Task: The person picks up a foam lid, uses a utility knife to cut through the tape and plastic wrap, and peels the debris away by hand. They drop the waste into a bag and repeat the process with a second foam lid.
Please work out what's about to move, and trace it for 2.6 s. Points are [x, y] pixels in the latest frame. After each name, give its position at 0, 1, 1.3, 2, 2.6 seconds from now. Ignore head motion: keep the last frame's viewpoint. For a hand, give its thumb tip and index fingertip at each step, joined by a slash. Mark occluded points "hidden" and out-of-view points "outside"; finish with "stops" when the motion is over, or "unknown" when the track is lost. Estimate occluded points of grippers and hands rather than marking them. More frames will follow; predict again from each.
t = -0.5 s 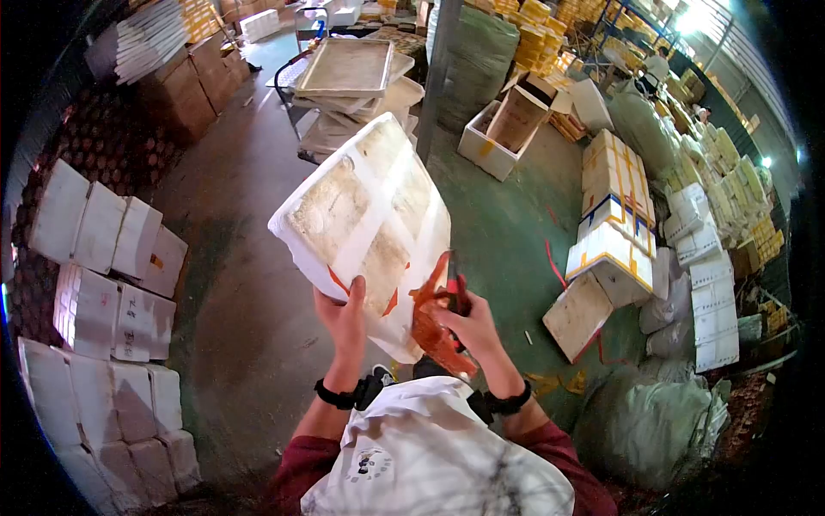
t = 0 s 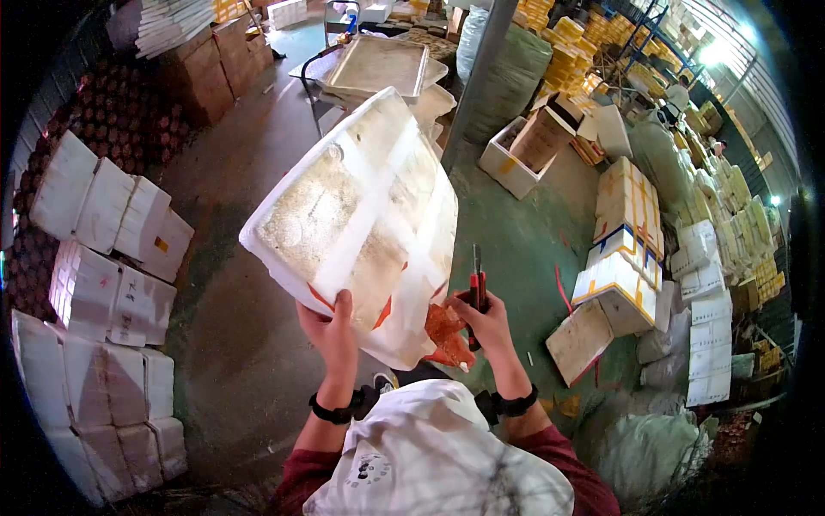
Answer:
white foam lid: [358, 222] [241, 170] [231, 149] [231, 129] [251, 111]
red and black utility knife: [477, 293] [361, 174] [279, 139] [271, 118] [289, 116]
crumpled orange tape scrap: [446, 335] [339, 203] [258, 163] [252, 137] [279, 133]
left hand: [344, 289]/[319, 275] [244, 193]/[227, 194] [236, 172]/[228, 170] [247, 143]/[238, 145] [270, 126]/[261, 129]
right hand: [454, 302]/[458, 300] [351, 190]/[351, 187] [261, 156]/[267, 153] [264, 126]/[270, 122] [285, 122]/[293, 116]

